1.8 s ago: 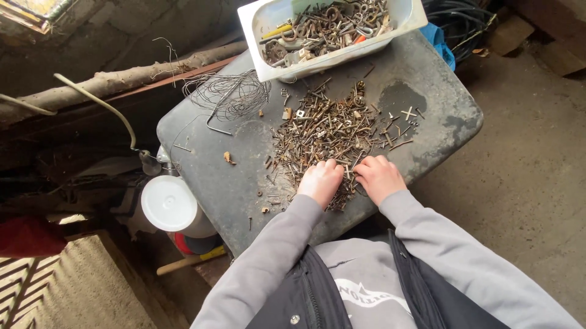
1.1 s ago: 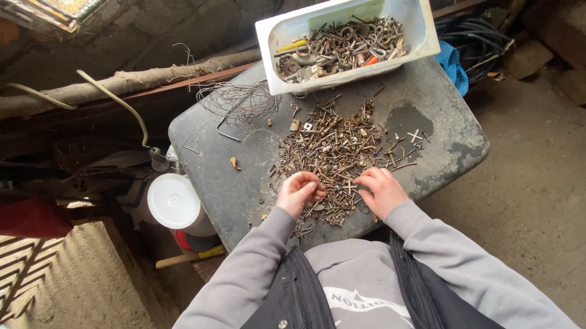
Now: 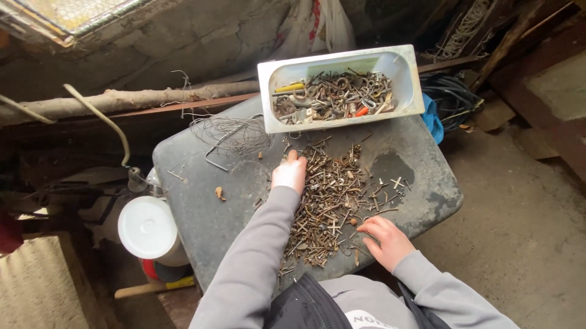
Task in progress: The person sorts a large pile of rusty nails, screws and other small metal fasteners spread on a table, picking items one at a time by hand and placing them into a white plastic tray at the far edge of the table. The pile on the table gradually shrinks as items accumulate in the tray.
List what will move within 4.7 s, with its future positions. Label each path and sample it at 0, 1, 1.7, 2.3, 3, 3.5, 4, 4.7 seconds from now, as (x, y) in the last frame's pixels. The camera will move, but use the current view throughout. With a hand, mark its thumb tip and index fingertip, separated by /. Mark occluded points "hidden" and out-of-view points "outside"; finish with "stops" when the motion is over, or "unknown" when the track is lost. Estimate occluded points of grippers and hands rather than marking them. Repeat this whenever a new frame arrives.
small bunch of screws: hidden hidden hidden hidden (282, 237) (316, 226) (337, 208) hidden
left hand: (297, 173)/(300, 169) (287, 97)/(285, 98) (264, 119)/(266, 112) (269, 250)/(272, 243) (278, 243)/(284, 229) (300, 206)/(327, 206) (310, 191)/(349, 191) (304, 105)/(293, 99)
right hand: (366, 238)/(359, 233) (365, 226)/(361, 218) (366, 232)/(362, 223) (317, 253)/(310, 221) (329, 233)/(328, 217) (339, 232)/(330, 210) (351, 204)/(345, 195) (385, 189)/(381, 181)

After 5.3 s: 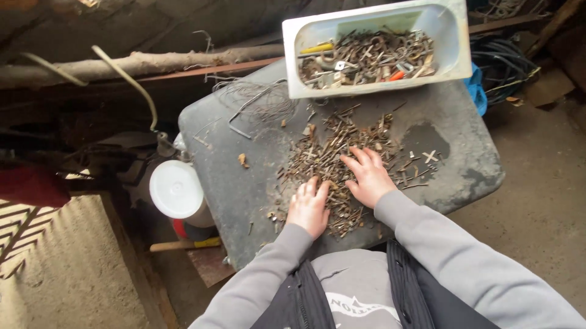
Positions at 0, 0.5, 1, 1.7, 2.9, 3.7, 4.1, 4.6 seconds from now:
metal nut: hidden hidden hidden hidden hidden hidden (387, 204) (370, 233)
left hand: (327, 212)/(327, 183) (303, 196)/(306, 190) (293, 200)/(297, 196) (277, 213)/(282, 208) (304, 202)/(308, 199) (305, 201)/(309, 198) (276, 209)/(280, 204) (302, 205)/(304, 203)
right hand: (349, 181)/(342, 157) (350, 196)/(348, 181) (361, 192)/(354, 192) (352, 188)/(351, 184) (401, 204)/(407, 199) (378, 203)/(385, 200) (389, 201)/(387, 200) (371, 216)/(359, 210)

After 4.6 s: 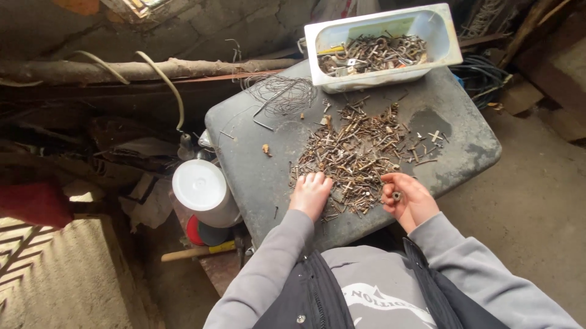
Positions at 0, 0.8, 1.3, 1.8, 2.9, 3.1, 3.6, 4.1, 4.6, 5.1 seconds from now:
metal nut: (396, 196) hidden hidden (415, 180) hidden hidden hidden hidden hidden (393, 80)
left hand: (325, 187)/(326, 186) (309, 195)/(302, 192) (276, 189)/(273, 189) (286, 190)/(284, 185) (309, 185)/(310, 187) (309, 186)/(308, 188) (311, 191)/(306, 192) (304, 187)/(305, 192) (309, 190)/(306, 190) (355, 62)/(362, 66)
right hand: (396, 178)/(383, 176) (410, 197)/(414, 193) (407, 183)/(414, 182) (406, 165)/(410, 170) (368, 201)/(368, 205) (366, 203)/(367, 206) (348, 211)/(345, 205) (331, 200)/(332, 200) (329, 203)/(335, 201) (397, 67)/(391, 68)

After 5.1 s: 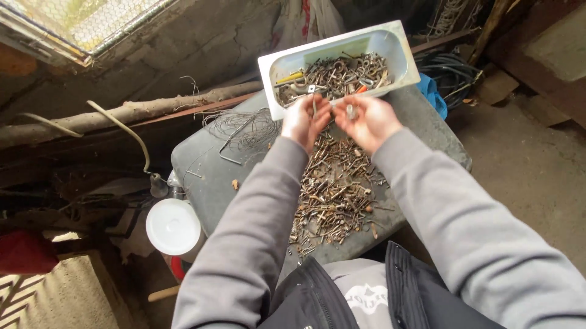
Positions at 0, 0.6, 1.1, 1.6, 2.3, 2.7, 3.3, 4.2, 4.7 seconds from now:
handful of rusty nails and screws: hidden hidden hidden hidden hidden hidden (319, 208) (328, 217) (319, 214)
left hand: (311, 95)/(321, 95) (299, 153)/(291, 136) (288, 225)/(289, 217) (281, 243)/(283, 235) (328, 221)/(333, 211) (324, 218)/(323, 215) (316, 218)/(316, 209) (323, 229)/(336, 207) (307, 222)/(323, 196)
right hand: (353, 99)/(347, 99) (418, 133)/(416, 125) (372, 218)/(376, 203) (361, 216)/(358, 202) (343, 227)/(344, 210) (346, 225)/(344, 216) (352, 215)/(351, 208) (334, 214)/(333, 208) (328, 226)/(334, 213)

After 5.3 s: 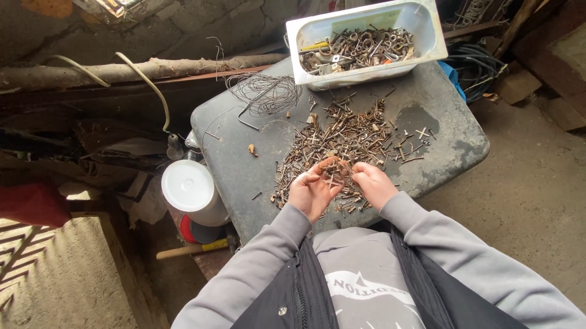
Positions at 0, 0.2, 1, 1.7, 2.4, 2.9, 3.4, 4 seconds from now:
handful of rusty nails and screws: (333, 174) (337, 171) (337, 172) (338, 174) (330, 159) (337, 153) (336, 165) (335, 163)
left hand: (317, 181)/(335, 158) (321, 180)/(338, 156) (316, 179)/(337, 157) (329, 177)/(339, 160) (330, 158)/(330, 145) (309, 137)/(340, 135) (308, 149)/(343, 152) (336, 167)/(337, 153)
right hand: (353, 176)/(351, 180) (353, 179)/(348, 180) (348, 175)/(351, 167) (356, 161)/(357, 165) (395, 92)/(380, 84) (367, 132)/(364, 121) (342, 161)/(343, 154) (343, 160)/(342, 140)

